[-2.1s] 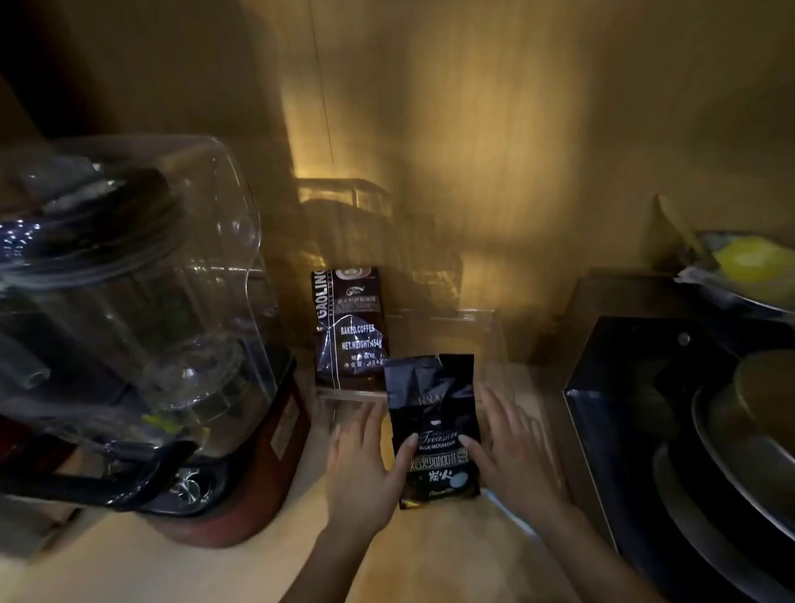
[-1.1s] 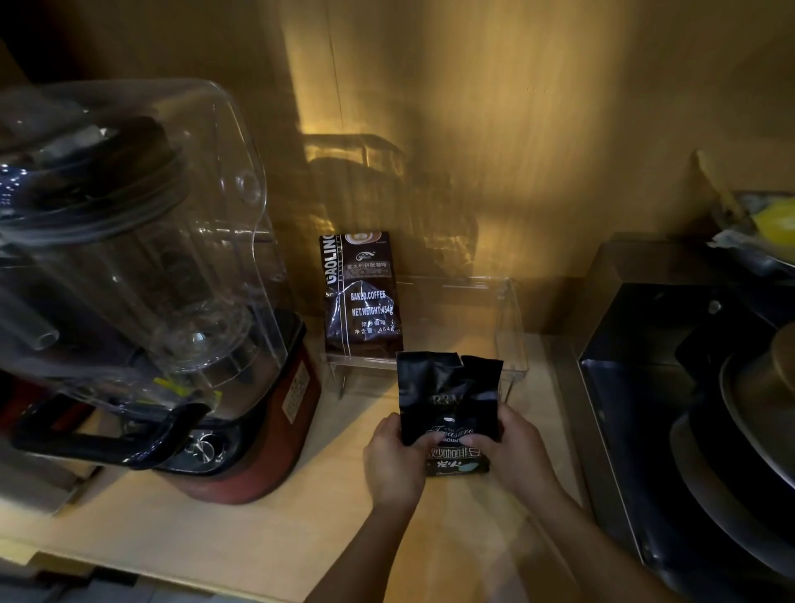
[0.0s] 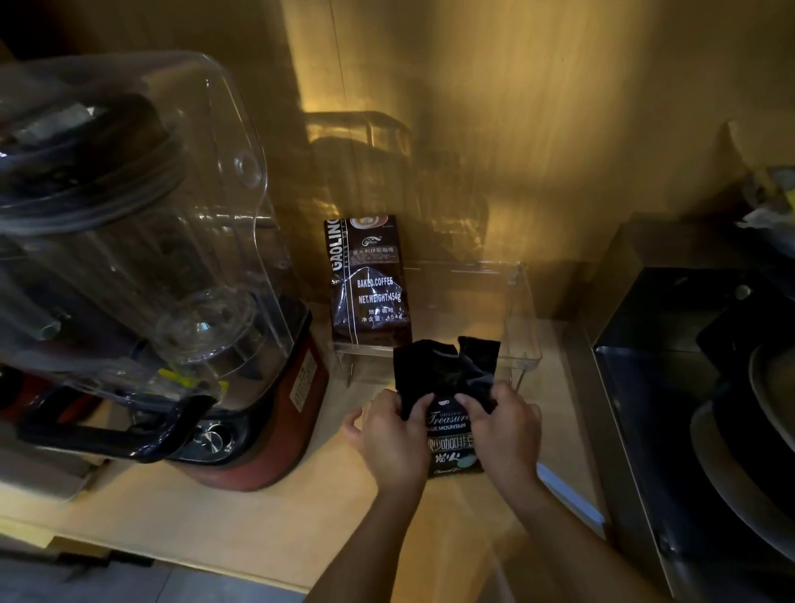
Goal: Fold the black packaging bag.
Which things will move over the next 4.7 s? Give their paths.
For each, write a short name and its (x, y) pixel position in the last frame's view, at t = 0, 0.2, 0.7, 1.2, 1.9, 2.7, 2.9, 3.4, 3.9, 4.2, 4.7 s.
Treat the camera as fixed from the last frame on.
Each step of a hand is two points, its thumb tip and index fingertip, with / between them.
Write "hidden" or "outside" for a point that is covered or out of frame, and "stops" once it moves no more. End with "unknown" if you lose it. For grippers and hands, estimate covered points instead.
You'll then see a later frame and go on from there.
black coffee bag: (447, 405) (440, 402) (445, 410) (444, 411) (437, 448) (432, 414) (428, 417) (432, 412) (441, 441) (437, 445) (436, 447)
left hand: (426, 394)/(412, 413) (404, 392)/(405, 398) (440, 429)/(428, 406) (414, 404)/(431, 402) (417, 493)/(428, 485) (404, 420)/(408, 429) (400, 416)/(408, 418) (416, 415)/(419, 395) (411, 418)/(416, 424) (420, 420)/(423, 426) (413, 426)/(416, 436)
right hand: (459, 392)/(479, 404) (472, 389)/(484, 400) (464, 417)/(465, 400) (469, 414)/(467, 393) (460, 515)/(458, 495) (463, 411)/(462, 421) (458, 404)/(458, 408) (464, 401)/(479, 373) (463, 415)/(462, 422) (435, 424)/(431, 419) (442, 421)/(448, 434)

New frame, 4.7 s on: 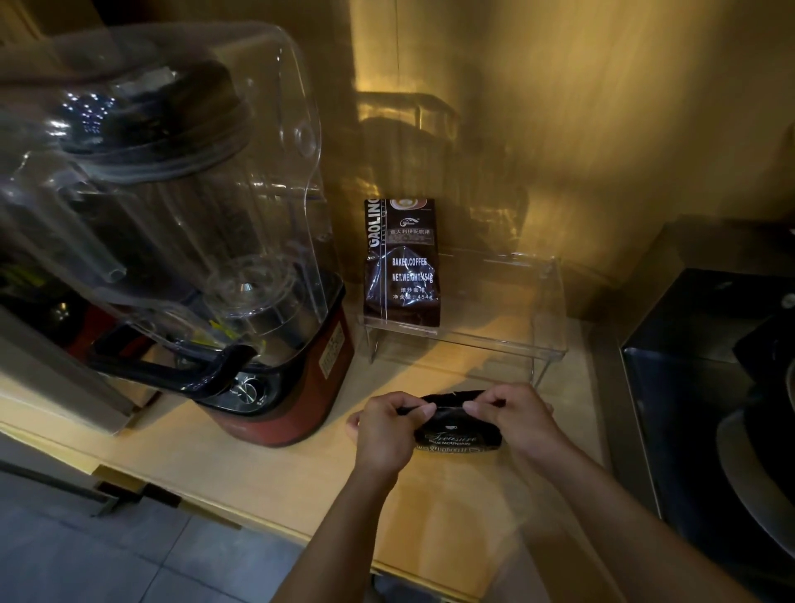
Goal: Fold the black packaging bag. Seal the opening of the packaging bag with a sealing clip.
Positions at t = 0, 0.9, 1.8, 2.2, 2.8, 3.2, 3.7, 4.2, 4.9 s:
black coffee bag: (455, 423) (448, 417) (473, 414) (467, 410) (470, 408) (467, 410) (460, 411) (462, 413) (469, 414)
light blue sealing clip: (542, 423) (542, 423) (548, 436) (549, 440) (559, 378) (542, 383) (553, 367) (561, 365) (544, 373)
left hand: (434, 401)/(437, 410) (405, 402)/(406, 403) (486, 387)/(491, 392) (475, 378)/(485, 380) (494, 380)/(500, 372) (478, 360)/(482, 382) (466, 349)/(480, 378) (473, 375)/(487, 381) (473, 374)/(481, 379)
right hand: (463, 399)/(468, 411) (485, 379)/(484, 388) (494, 379)/(496, 387) (543, 450)/(548, 446) (532, 399)/(529, 396) (501, 406)/(499, 390) (511, 390)/(513, 385) (539, 396)/(540, 395) (521, 397)/(518, 376)

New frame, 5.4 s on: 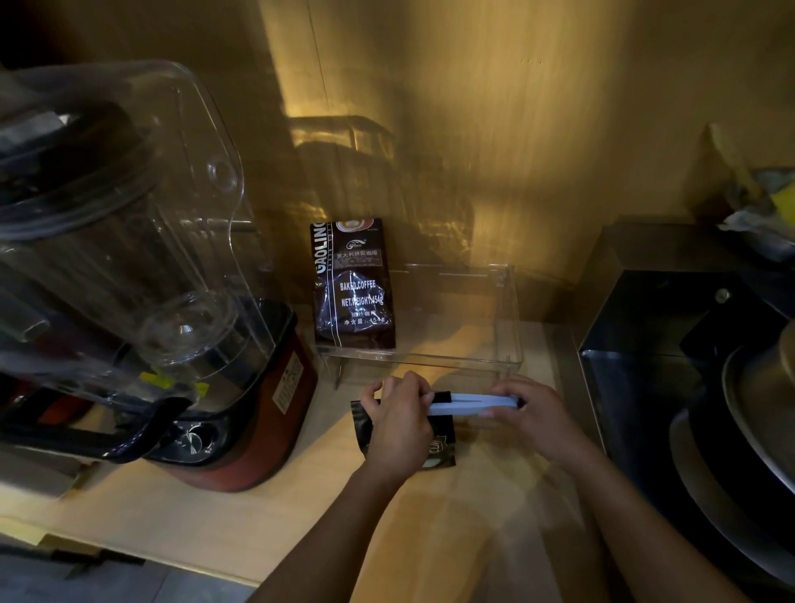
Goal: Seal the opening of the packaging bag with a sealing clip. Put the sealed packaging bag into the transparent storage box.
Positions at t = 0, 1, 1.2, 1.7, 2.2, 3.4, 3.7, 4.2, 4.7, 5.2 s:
black coffee bag: (429, 438) (435, 438) (437, 440) (428, 437) (422, 435) (434, 428) (433, 429) (429, 426) (436, 422) (437, 416)
light blue sealing clip: (467, 404) (424, 405) (405, 407) (413, 407) (419, 405) (431, 397) (427, 398) (422, 403) (434, 389) (431, 377)
left hand: (420, 394)/(432, 398) (427, 393)/(435, 400) (428, 394)/(433, 399) (434, 400)/(424, 374) (417, 407)/(413, 386) (402, 399)/(398, 384) (405, 396)/(400, 383) (400, 396)/(395, 391) (403, 409)/(381, 381) (399, 418)/(399, 426)
right hand: (479, 411)/(479, 400) (446, 415)/(449, 396) (434, 414)/(435, 396) (438, 412)/(441, 397) (444, 409)/(445, 397) (453, 399)/(455, 391) (438, 404)/(445, 384) (436, 402)/(446, 393) (464, 392)/(485, 362) (474, 408)/(480, 415)

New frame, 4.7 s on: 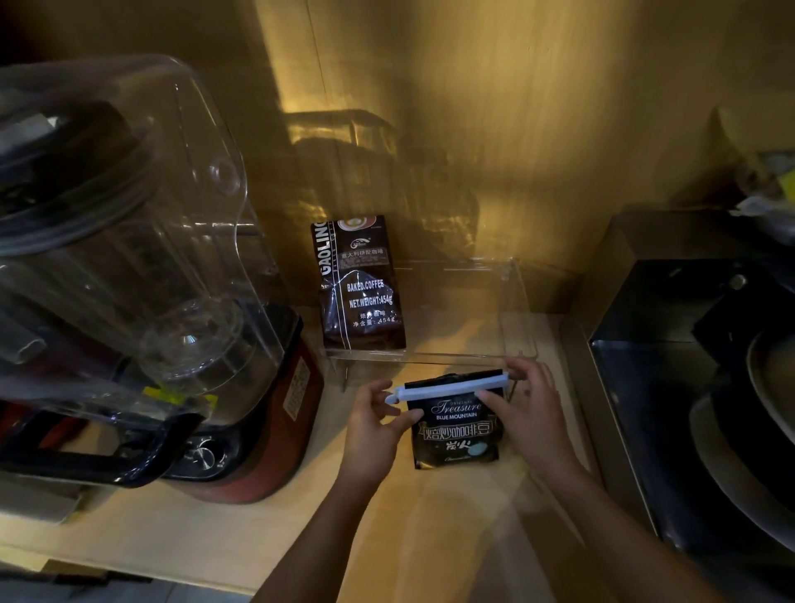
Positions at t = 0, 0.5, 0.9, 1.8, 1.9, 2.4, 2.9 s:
black coffee bag: (453, 421) (453, 416) (469, 320) (470, 282) (470, 275) (468, 238) (469, 235)
light blue sealing clip: (448, 388) (445, 376) (465, 261) (464, 235) (464, 229) (463, 196) (464, 191)
left hand: (418, 410)/(394, 382) (414, 419)/(415, 428) (416, 312)/(415, 322) (449, 329)/(422, 272) (452, 321)/(429, 268) (452, 274)/(434, 233) (461, 250)/(429, 218)
right hand: (480, 390)/(499, 358) (490, 405)/(497, 412) (514, 309)/(532, 319) (479, 338)/(509, 279) (481, 326)/(506, 270) (487, 279)/(505, 238) (495, 268)/(506, 255)

